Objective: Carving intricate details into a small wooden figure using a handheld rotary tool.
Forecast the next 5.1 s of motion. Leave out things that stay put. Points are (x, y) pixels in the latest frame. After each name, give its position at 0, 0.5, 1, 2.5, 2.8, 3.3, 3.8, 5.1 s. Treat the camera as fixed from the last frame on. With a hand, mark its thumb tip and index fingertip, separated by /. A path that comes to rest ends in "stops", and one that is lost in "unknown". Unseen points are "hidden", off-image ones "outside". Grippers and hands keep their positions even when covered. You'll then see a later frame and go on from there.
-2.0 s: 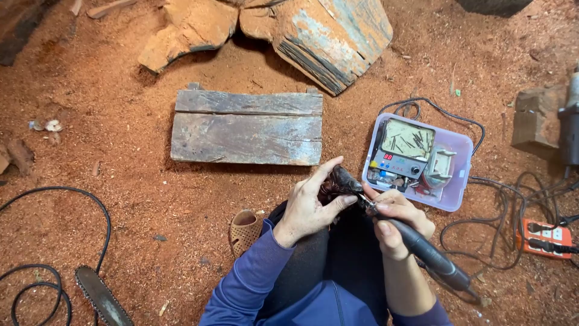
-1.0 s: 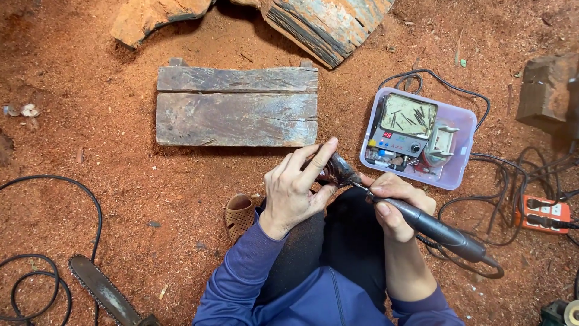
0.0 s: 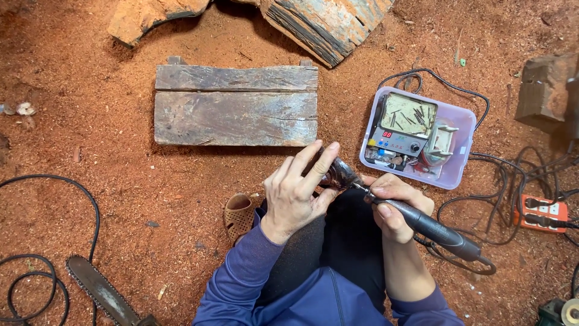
small dark wooden Buddha figurine: (334, 174) (340, 176) (346, 180) (345, 183) (345, 183) (345, 183) (346, 181) (342, 175)
dark gray corded rotary carving handpiece: (425, 225) (429, 246) (407, 254) (406, 255) (406, 255) (407, 255) (411, 254) (418, 237)
left hand: (339, 186)/(339, 145) (342, 195)/(355, 151) (346, 198)/(360, 158) (347, 204)/(359, 163) (347, 203)/(359, 163) (346, 203)/(359, 162) (347, 201)/(359, 160) (349, 209)/(348, 140)
right hand: (381, 209)/(377, 191) (389, 229)/(387, 206) (371, 226)/(375, 212) (364, 225)/(366, 213) (365, 226)/(367, 212) (366, 225)/(368, 212) (372, 223)/(374, 210) (380, 213)/(382, 194)

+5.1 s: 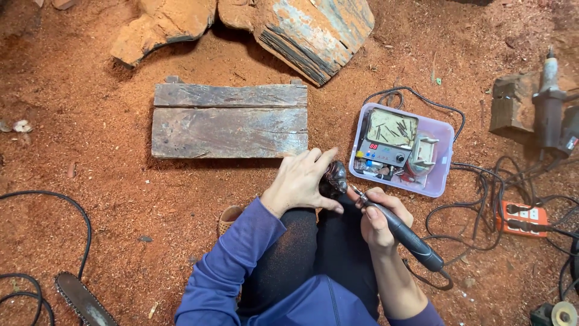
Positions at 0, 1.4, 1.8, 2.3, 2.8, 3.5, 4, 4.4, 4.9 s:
small dark wooden Buddha figurine: (333, 179) (342, 176) (333, 156) (331, 174) stops
dark gray corded rotary carving handpiece: (404, 234) (422, 180) (416, 229) (405, 255) (397, 257) stops
left hand: (340, 211)/(338, 147) (340, 201)/(334, 145) (334, 173)/(313, 103) (331, 193)/(323, 120) (330, 192)/(317, 120) (324, 190)/(318, 118) (321, 191)/(319, 119) (332, 193)/(316, 122) (340, 198)/(318, 124)
right hand: (369, 212)/(369, 195) (400, 142)/(399, 132) (387, 193)/(396, 176) (363, 228)/(361, 210) (355, 228)/(353, 212) stops

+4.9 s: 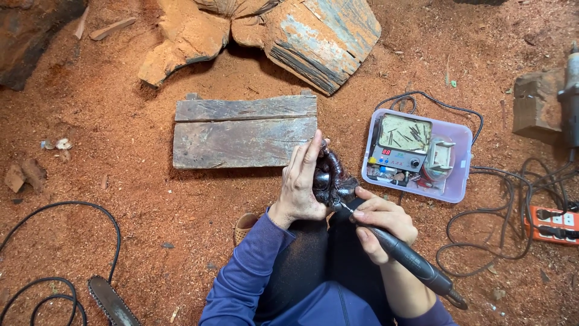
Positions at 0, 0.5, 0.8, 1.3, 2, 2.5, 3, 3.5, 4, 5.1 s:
dark gray corded rotary carving handpiece: (404, 255) (399, 259) (394, 261) (392, 261) (396, 258) (389, 260) (390, 260) (401, 249) stops

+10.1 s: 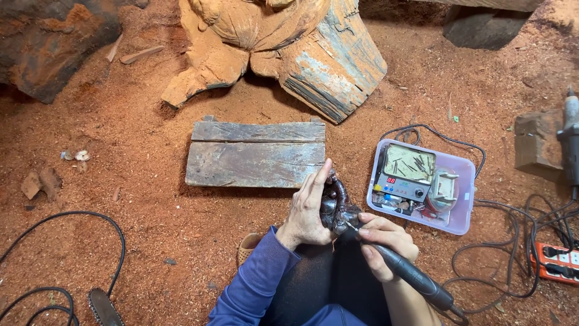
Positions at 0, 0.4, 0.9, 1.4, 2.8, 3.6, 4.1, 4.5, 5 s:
small dark wooden Buddha figurine: (336, 208) (335, 207) (344, 204) (362, 201) (332, 206) stops
dark gray corded rotary carving handpiece: (406, 271) (407, 271) (414, 256) (440, 205) (406, 276) (403, 280) (404, 279) (404, 278) (418, 276)
left hand: (343, 223)/(328, 160) (347, 223)/(328, 161) (341, 226)/(343, 176) (351, 203)/(346, 189) (326, 222)/(331, 200) (331, 219)/(332, 202) (326, 221)/(332, 205) stops
right hand: (364, 250)/(361, 234) (365, 250)/(362, 234) (389, 227)/(392, 209) (428, 168)/(427, 158) (367, 246)/(369, 231) (364, 244)/(365, 232) (366, 246)/(367, 231) (365, 244)/(366, 230) (379, 251)/(377, 234)

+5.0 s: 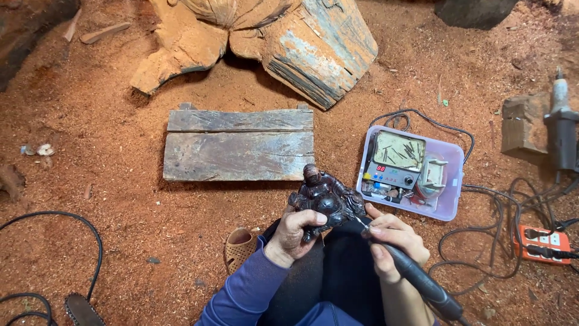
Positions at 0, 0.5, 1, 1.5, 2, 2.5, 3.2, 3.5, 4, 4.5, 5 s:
dark gray corded rotary carving handpiece: (414, 274) (405, 278) stops
left hand: (319, 220)/(327, 198) (319, 221)/(327, 201) (319, 221)/(325, 201) (319, 221)/(327, 200) (317, 220)/(325, 197) (314, 213)/(324, 195) stops
right hand: (375, 249)/(373, 232) (366, 246)/(367, 232) (364, 246)/(363, 231) stops

